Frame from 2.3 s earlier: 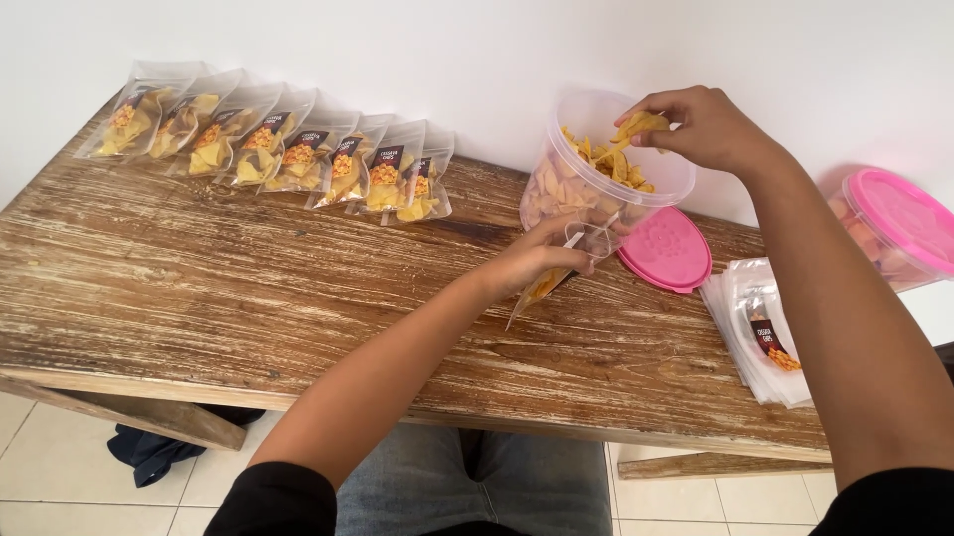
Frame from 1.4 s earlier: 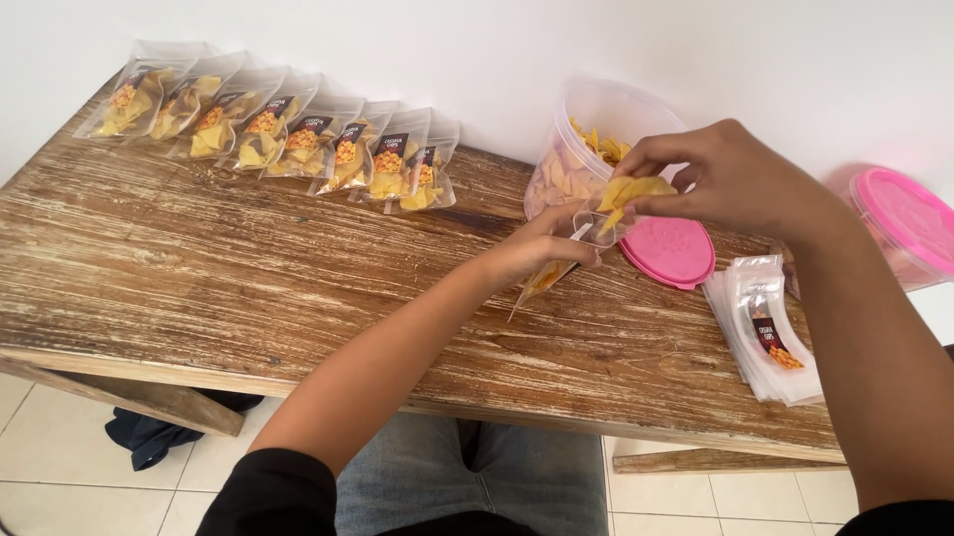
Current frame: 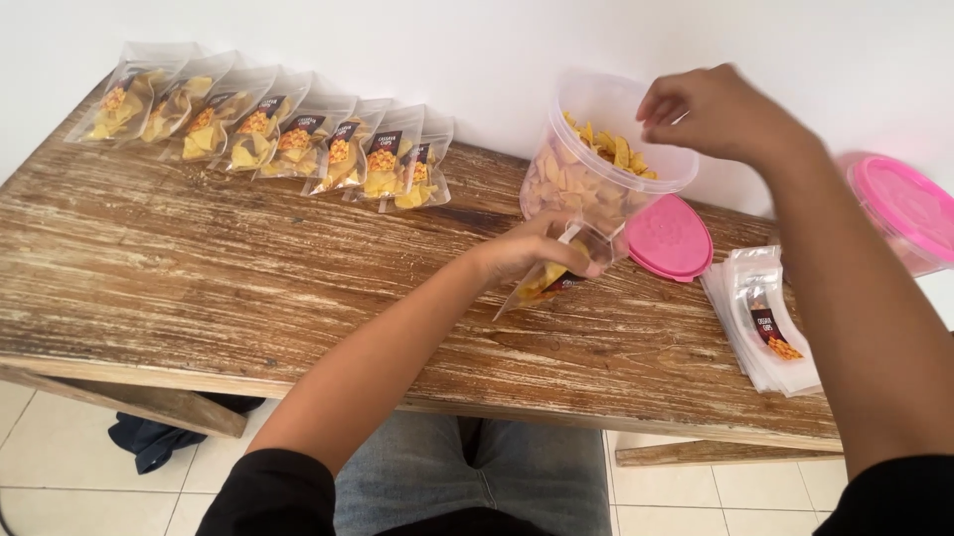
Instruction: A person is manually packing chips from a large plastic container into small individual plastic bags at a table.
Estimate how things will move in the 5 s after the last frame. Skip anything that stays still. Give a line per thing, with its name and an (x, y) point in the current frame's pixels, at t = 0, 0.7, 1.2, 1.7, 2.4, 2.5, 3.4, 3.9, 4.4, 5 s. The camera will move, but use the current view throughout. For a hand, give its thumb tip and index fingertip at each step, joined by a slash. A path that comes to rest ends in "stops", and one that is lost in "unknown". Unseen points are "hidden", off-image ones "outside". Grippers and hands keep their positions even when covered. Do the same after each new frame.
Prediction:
clear cassava chips bag: (555, 268) (553, 264) (556, 261) (557, 270) (550, 270) (552, 268) (539, 278) (539, 283) (557, 254) (578, 253)
yellow cassava chip: hidden (637, 139) (623, 202) (595, 245) (587, 245) (588, 243) hidden hidden hidden hidden
yellow cassava chip: hidden hidden hidden hidden (594, 139) (601, 141) (569, 245) hidden hidden hidden
left hand: (593, 271)/(624, 244) (594, 276)/(631, 237) (597, 275)/(632, 234) (596, 285)/(635, 242) (594, 283)/(634, 239) (593, 281)/(633, 237) (576, 292)/(601, 249) (567, 294)/(599, 254) (584, 212)/(589, 198) (601, 203)/(594, 197)
right hand: (651, 138)/(643, 125) (647, 134)/(638, 127) (646, 196)/(634, 188) (619, 139)/(612, 128) (601, 148)/(604, 137) (608, 145)/(619, 132) (578, 247)/(584, 242) (581, 269)/(577, 276) (605, 222)/(628, 186) (620, 212)/(624, 220)

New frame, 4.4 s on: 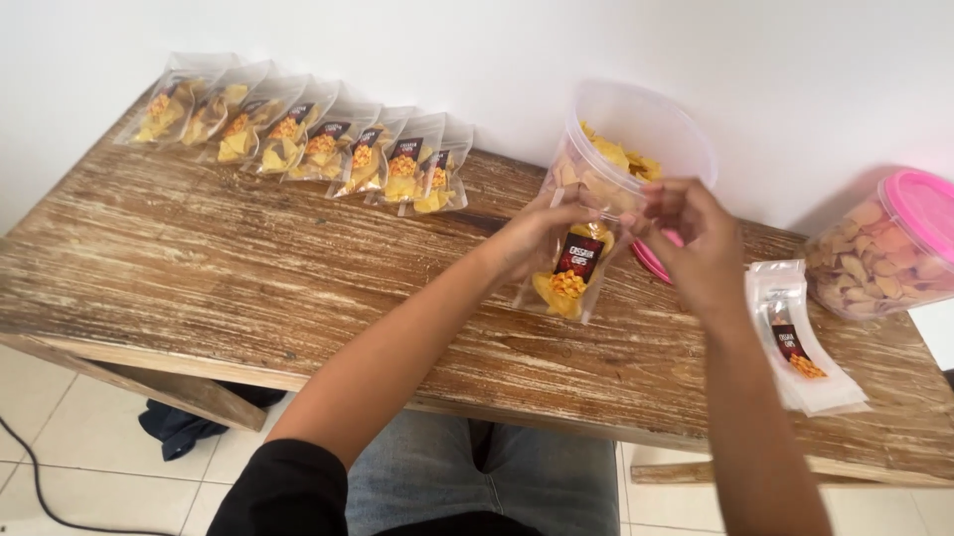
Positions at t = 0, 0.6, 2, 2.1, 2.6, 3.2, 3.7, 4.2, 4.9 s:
clear cassava chips bag: (574, 261) (598, 260) (600, 259) (600, 258) (603, 257) (605, 260) (570, 224) (507, 193) (472, 171)
left hand: (602, 220)/(608, 206) (620, 212)/(613, 205) (625, 224)/(618, 217) (626, 218)/(620, 216) (624, 217)/(621, 207) (618, 196)/(625, 211) (563, 164)/(543, 142) (603, 219)/(612, 210) (665, 336)/(678, 330)
right hand: (623, 230)/(647, 194) (639, 221)/(643, 229) (628, 224)/(630, 220) (630, 223)/(633, 221) (628, 229)/(631, 215) (632, 219)/(628, 213) (560, 276)/(566, 263) (516, 216)/(513, 213) (476, 189)/(489, 173)

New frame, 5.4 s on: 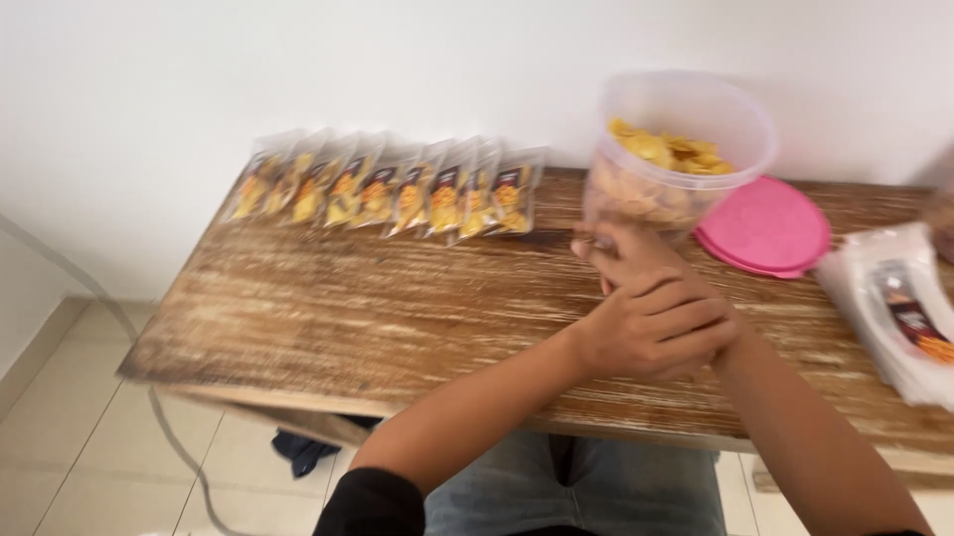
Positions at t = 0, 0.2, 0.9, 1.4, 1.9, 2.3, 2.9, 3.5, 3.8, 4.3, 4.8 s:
clear cassava chips bag: (909, 313) (909, 313) (909, 313) (914, 318) (672, 281) (586, 245) (608, 266) (590, 268) (603, 259) (612, 269) (628, 275)
left hand: (711, 342)/(735, 328) (736, 355)/(753, 330) (726, 318)/(740, 297) (698, 317)/(706, 305) (669, 254)/(662, 270) (607, 199)/(606, 240) (636, 207)/(617, 251) (635, 221)/(625, 249) (634, 214)/(595, 237) (630, 223)/(592, 237) (641, 233)/(600, 244)
right hand: (575, 245)/(568, 228) (773, 270)/(741, 254) (883, 289)/(870, 228) (892, 284)/(884, 239) (680, 264)/(682, 251) (622, 221)/(613, 225) (633, 230)/(637, 234) (627, 245)/(622, 248) (627, 232)/(624, 235) (630, 235)/(630, 233) (640, 237)/(634, 240)

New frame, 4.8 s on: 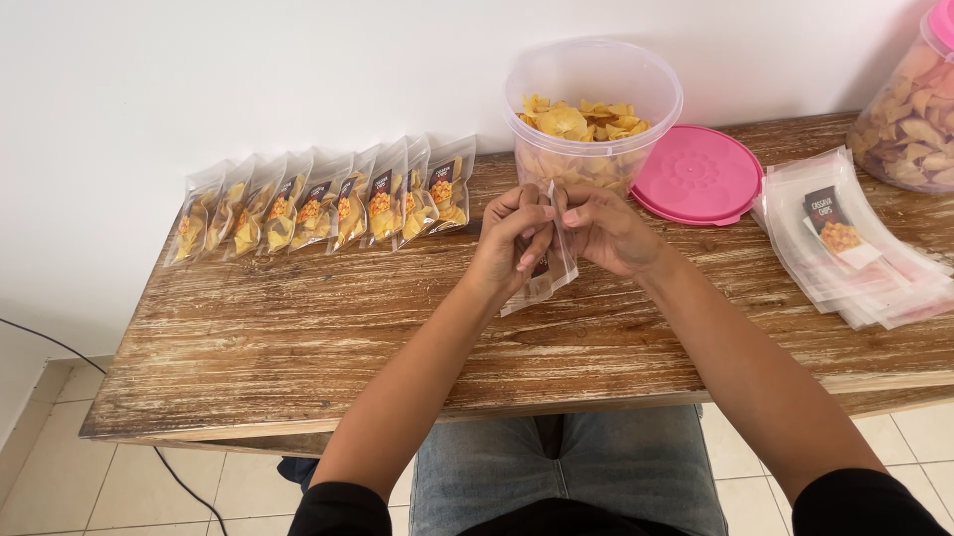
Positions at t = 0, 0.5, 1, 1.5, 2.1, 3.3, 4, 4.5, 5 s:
clear cassava chips bag: (543, 253) (564, 234) (566, 241) (550, 232) (537, 206) (533, 228) (528, 241) (541, 222) (536, 251)
yellow cassava chip: hidden hidden hidden hidden hidden hidden (582, 81) (565, 167) (571, 210)
left hand: (556, 209)/(519, 226) (588, 205)/(573, 250) (577, 213)/(568, 245) (582, 225)/(569, 248) (560, 218)/(550, 249) (584, 221)/(560, 202) (579, 218)/(563, 198) (591, 222)/(537, 192) (597, 265)/(587, 197)
right hand: (552, 214)/(549, 217) (576, 219)/(585, 230) (573, 230)/(584, 232) (594, 222)/(617, 222) (565, 198)/(566, 204) (553, 105)/(565, 79) (575, 107)/(573, 76) (552, 181)/(551, 169) (606, 201)/(571, 207)

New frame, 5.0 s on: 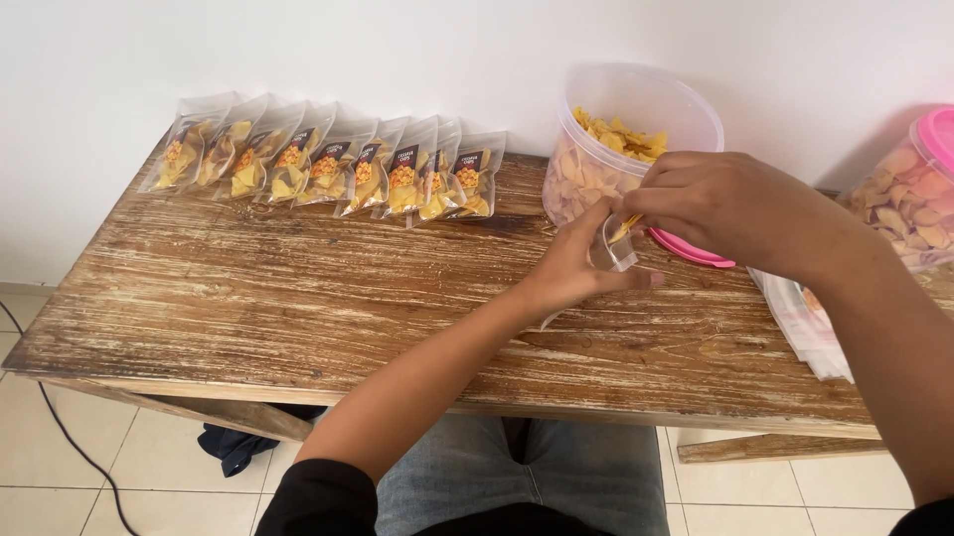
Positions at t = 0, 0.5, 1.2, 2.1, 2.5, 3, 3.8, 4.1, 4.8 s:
clear cassava chips bag: (599, 256) (596, 265) (598, 267) (608, 279) (611, 273) (615, 257) (596, 234) (594, 228) (591, 228)
yellow cassava chip: (628, 225) (651, 239) (628, 245) (627, 259) (621, 258) (602, 271) (583, 250) stops
yellow cassava chips: hidden hidden hidden hidden hidden hidden (656, 116) (662, 151) hidden
left hand: (659, 281)/(643, 216) (638, 289)/(652, 222) (639, 290)/(639, 212) (650, 304)/(663, 245) (653, 294)/(653, 222) (659, 266)/(643, 223) (634, 242)/(600, 197) (636, 243)/(584, 186) (630, 233)/(583, 187)
right hand: (664, 223)/(630, 222) (668, 242)/(654, 249) (648, 257)/(633, 255) (673, 280)/(657, 293) (653, 250)/(639, 251) (631, 121)/(634, 116) (650, 115)/(645, 111) (651, 155)/(650, 134) (632, 128)/(640, 125)

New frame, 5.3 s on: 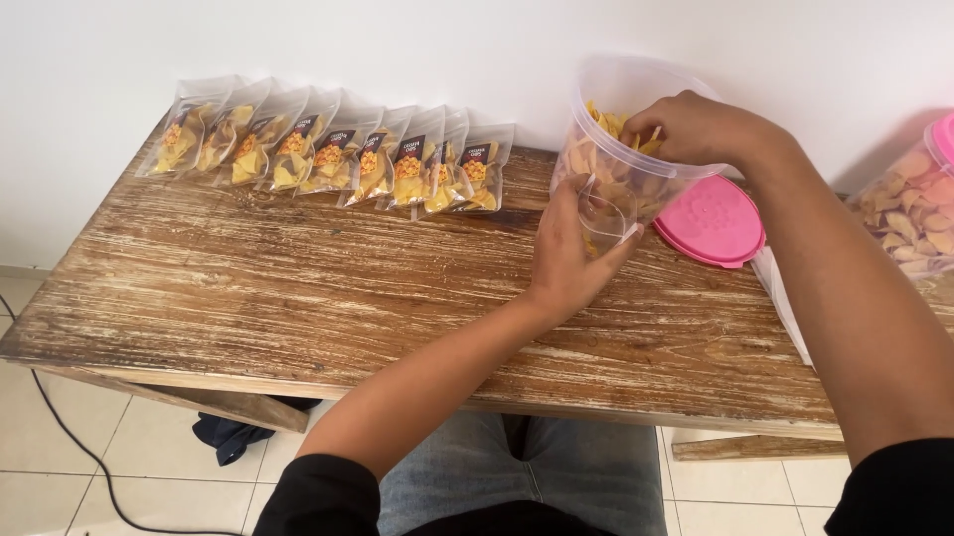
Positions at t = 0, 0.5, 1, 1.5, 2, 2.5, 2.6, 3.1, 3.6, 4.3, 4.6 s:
clear cassava chips bag: (601, 223) (599, 224) (604, 225) (605, 226) (609, 224) (645, 199) (673, 188) (646, 208) (628, 221) (619, 226) (614, 221)
yellow cassava chips: hidden (698, 97) (641, 194) (618, 206) (603, 230) (662, 166) (691, 151) (664, 180) (616, 223) (595, 252) (594, 248)
left hand: (643, 231)/(594, 182) (646, 236)/(588, 180) (650, 243)/(592, 181) (650, 238)/(594, 181) (654, 242)/(597, 178) (609, 185)/(612, 171) (620, 201)/(623, 194) (675, 262)/(615, 168) (672, 248)/(608, 166) (637, 248)/(602, 190) (634, 244)/(596, 186)
right hand: (647, 158)/(625, 166) (680, 119)/(682, 105) (638, 221)/(642, 175) (637, 216)/(620, 174) (622, 211)/(611, 191) (706, 179)/(702, 165) (738, 151)/(734, 136) (699, 183)/(696, 171) (661, 222)/(647, 212) (677, 155)/(648, 170) (661, 151)/(660, 146)

